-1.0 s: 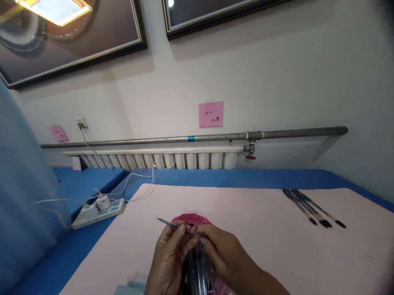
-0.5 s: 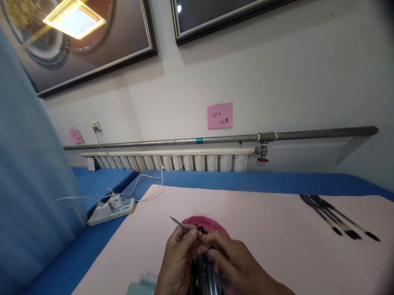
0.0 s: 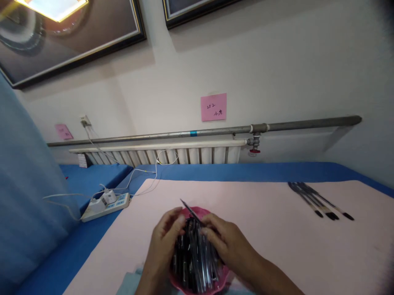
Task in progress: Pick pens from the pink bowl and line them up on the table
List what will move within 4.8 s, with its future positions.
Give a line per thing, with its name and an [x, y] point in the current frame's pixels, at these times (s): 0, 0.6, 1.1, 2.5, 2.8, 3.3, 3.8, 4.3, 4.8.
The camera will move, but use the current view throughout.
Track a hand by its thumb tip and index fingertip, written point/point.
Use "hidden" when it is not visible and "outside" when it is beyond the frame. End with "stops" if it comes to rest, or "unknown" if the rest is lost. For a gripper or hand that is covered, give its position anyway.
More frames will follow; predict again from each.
clear pen with black ink: [196, 217] [227, 204] [232, 204] [229, 203] [229, 203] [229, 202] [229, 204] stops
left hand: [185, 217]/[184, 210] [165, 223]/[169, 222] [161, 219]/[164, 219] [202, 247]/[210, 237] [201, 245]/[206, 241] [203, 246]/[206, 240] [176, 228]/[184, 223] [190, 214]/[190, 219] [188, 210]/[191, 215]
right hand: [204, 229]/[200, 230] [222, 212]/[223, 212] [227, 212]/[226, 212] stops

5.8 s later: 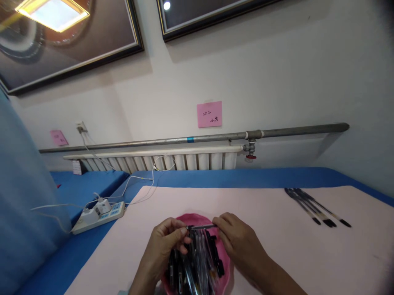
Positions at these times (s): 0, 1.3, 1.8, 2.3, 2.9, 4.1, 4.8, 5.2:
clear pen with black ink: [207, 227] [195, 237] [194, 236] [195, 237] [196, 236] [208, 221] [205, 223] [186, 235]
black pen cap: hidden hidden hidden hidden hidden hidden [167, 225] [158, 215]
left hand: [188, 226]/[186, 228] [182, 216]/[183, 219] [181, 215]/[181, 217] [181, 215]/[182, 219] [182, 216]/[182, 221] [177, 273]/[172, 273] [173, 234]/[169, 242] [168, 217]/[166, 219]
right hand: [221, 225]/[211, 225] [197, 244]/[200, 249] [199, 239]/[198, 251] [197, 247]/[195, 243] [199, 240]/[199, 250] [210, 227]/[208, 228] [207, 230]/[204, 231] [198, 246]/[194, 248]

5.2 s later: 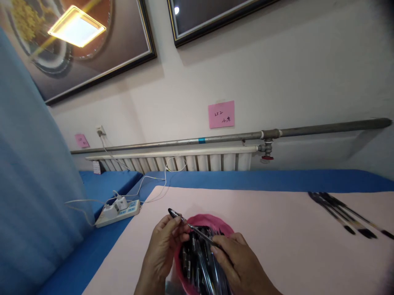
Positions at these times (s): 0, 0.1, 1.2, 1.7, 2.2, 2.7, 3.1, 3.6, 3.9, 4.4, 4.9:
clear pen with black ink: [201, 234] [202, 234] [314, 226] [326, 220] [327, 216] stops
black pen cap: [174, 214] [177, 214] [296, 210] [307, 203] [307, 201] stops
clear pen barrel: hidden hidden hidden hidden hidden hidden hidden [203, 237] [207, 235] [216, 237] [217, 241]
black ink refill: hidden hidden hidden hidden hidden hidden hidden hidden [219, 232] [239, 201] [235, 206]
right hand: [213, 247]/[210, 249] [214, 246]/[210, 249] [332, 243]/[324, 239] [355, 239]/[342, 237] [352, 232]/[351, 236] [240, 205]/[248, 216] [234, 209]/[235, 218] [225, 243]/[223, 246] [223, 232]/[223, 237] [237, 196]/[233, 205] [232, 200]/[232, 211]

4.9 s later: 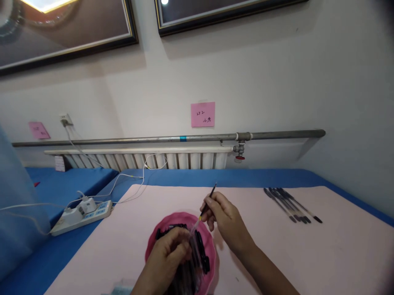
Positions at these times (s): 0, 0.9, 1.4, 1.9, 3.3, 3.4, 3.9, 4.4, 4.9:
clear pen barrel: [189, 238] [174, 231] [177, 229] [187, 234] [181, 234] [181, 235] [169, 227] [166, 232] [165, 226]
black ink refill: [207, 202] [174, 217] [177, 218] [191, 225] hidden hidden hidden hidden hidden
black pen grip tip: hidden hidden hidden [205, 204] [190, 218] [190, 219] [172, 209] [163, 207] [156, 209]
left hand: [190, 241]/[194, 239] [178, 224]/[177, 219] [180, 226]/[181, 223] [188, 232]/[192, 231] [187, 225]/[186, 236] [187, 226]/[185, 237] [174, 219]/[175, 224] [170, 217]/[171, 219] [168, 216]/[167, 219]
right hand: [205, 197]/[205, 208] [210, 259]/[206, 258] [210, 238]/[208, 241] [207, 199]/[210, 204] [188, 219]/[191, 209] [187, 220]/[189, 208] [213, 250]/[207, 254] [205, 262]/[199, 255] [203, 232]/[201, 237]

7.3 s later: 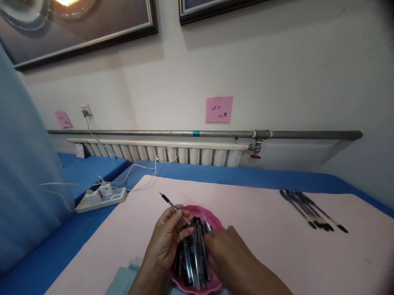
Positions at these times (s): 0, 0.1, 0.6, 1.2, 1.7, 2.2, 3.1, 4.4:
clear pen barrel: [178, 212] [181, 212] [192, 222] [181, 212] [182, 212] [183, 212] [181, 212] outside
black pen grip tip: [165, 197] [168, 198] [182, 201] [167, 201] [165, 204] [166, 204] [167, 202] outside
left hand: [184, 210]/[181, 207] [186, 211]/[184, 208] [197, 219]/[198, 218] [187, 209]/[184, 210] [188, 209]/[184, 208] [191, 211]/[188, 211] [190, 212]/[189, 213] outside

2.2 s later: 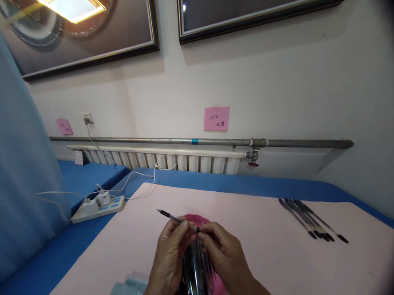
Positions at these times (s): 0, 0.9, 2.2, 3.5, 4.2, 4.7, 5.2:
clear pen barrel: [182, 222] [180, 222] outside [227, 216] [229, 224] [230, 225] [230, 228]
black pen grip tip: [164, 213] [166, 212] outside [223, 196] [224, 208] stops
left hand: [189, 221]/[187, 221] [188, 222]/[188, 222] outside [160, 219]/[164, 218] [183, 250]/[186, 248] [201, 271]/[204, 273] [205, 291]/[210, 292]

